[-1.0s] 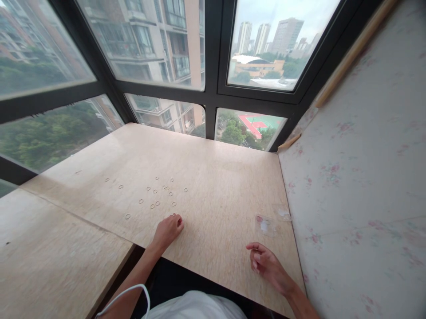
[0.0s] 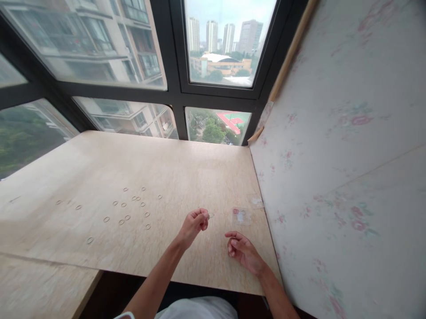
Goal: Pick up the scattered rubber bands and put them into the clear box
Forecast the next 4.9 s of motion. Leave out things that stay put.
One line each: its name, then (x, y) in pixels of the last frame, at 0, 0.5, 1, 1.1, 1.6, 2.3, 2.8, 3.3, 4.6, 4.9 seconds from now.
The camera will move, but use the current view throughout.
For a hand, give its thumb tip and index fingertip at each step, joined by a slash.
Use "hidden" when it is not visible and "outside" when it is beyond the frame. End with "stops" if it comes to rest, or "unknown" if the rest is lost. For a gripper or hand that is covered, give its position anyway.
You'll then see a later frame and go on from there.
small rubber band: (142, 204) (142, 204) (142, 204) (142, 204) (142, 204) (139, 205) (149, 210) (188, 207) hidden hidden
left hand: (209, 214)/(207, 218) (245, 211)/(246, 212) (224, 210)/(225, 207) (211, 214)/(212, 213) (172, 235)/(177, 235) (169, 239)/(173, 238) (169, 238)/(174, 237) (169, 236)/(174, 235) (154, 224)/(159, 222) (132, 198)/(135, 194)
right hand: (232, 242)/(227, 237) (232, 239)/(226, 236) (232, 237)/(225, 235) (231, 238)/(226, 235) (207, 235)/(205, 234) (136, 209)/(140, 205) (145, 209)/(149, 209) (185, 207)/(190, 206) (217, 235)/(217, 235) (215, 232)/(216, 231)

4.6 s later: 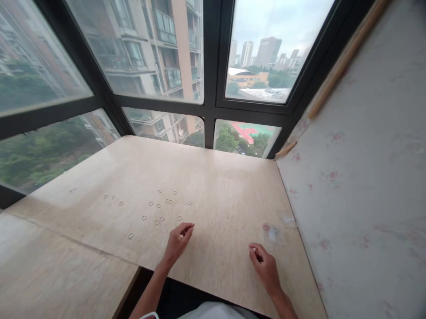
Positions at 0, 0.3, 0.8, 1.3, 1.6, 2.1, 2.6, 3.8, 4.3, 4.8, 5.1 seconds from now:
small rubber band: (175, 192) (175, 192) (174, 193) (174, 193) (176, 199) (218, 210) (276, 226) hidden hidden hidden hidden
left hand: (191, 228)/(194, 226) (169, 200)/(170, 197) (172, 194)/(173, 194) (173, 193)/(172, 196) (174, 198)/(173, 199) (220, 208)/(217, 209) (276, 226)/(277, 226) (232, 229)/(235, 228) (157, 226)/(159, 222) (141, 234)/(143, 228) (125, 242)/(125, 237)
right hand: (252, 249)/(249, 248) (249, 245)/(248, 244) (248, 244)/(248, 244) (248, 244)/(247, 243) (248, 245)/(245, 244) (261, 270)/(256, 268) (275, 273)/(268, 269) (273, 273)/(268, 269) (266, 278)/(265, 271) unknown

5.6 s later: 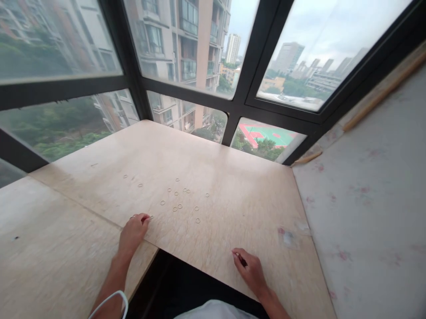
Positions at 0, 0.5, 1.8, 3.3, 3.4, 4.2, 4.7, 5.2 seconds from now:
small rubber band: (150, 217) (155, 220) (221, 211) hidden hidden hidden hidden hidden
small rubber band: (207, 195) (207, 195) (207, 195) (207, 195) (207, 195) (208, 195) (213, 205) (264, 219)
left hand: (149, 218)/(150, 219) (152, 220)/(152, 222) (223, 211)/(220, 209) (260, 225)/(259, 226) (248, 226)/(247, 227) (220, 240)/(222, 241) stops
right hand: (237, 255)/(233, 254) (237, 257)/(233, 255) (247, 264)/(242, 263) (283, 274)/(277, 271) (280, 271)/(274, 269) (207, 194)/(209, 192) (213, 204)/(216, 204) (266, 217)/(266, 219)

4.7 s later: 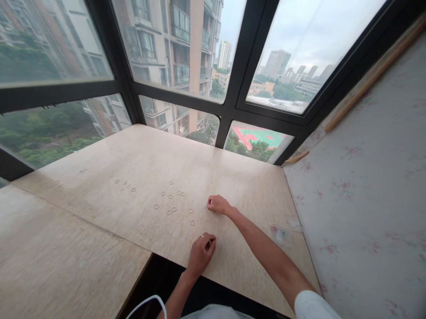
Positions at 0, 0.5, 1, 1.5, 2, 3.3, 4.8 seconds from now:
small rubber band: (207, 206) (256, 217) (287, 231) hidden hidden hidden hidden
small rubber band: (179, 193) (179, 193) (179, 193) (179, 193) (179, 193) (256, 213) hidden
left hand: (213, 241)/(216, 242) (215, 239)/(216, 241) (217, 239)/(217, 239) (212, 236)/(213, 237) (175, 195)/(176, 192) (259, 211)/(256, 210) (208, 230)/(209, 232)
right hand: (206, 206)/(210, 206) (257, 215)/(257, 217) (292, 230)/(290, 231) (265, 244)/(261, 243) (256, 247)/(253, 245) (259, 243)/(253, 240) (256, 244)/(252, 243)

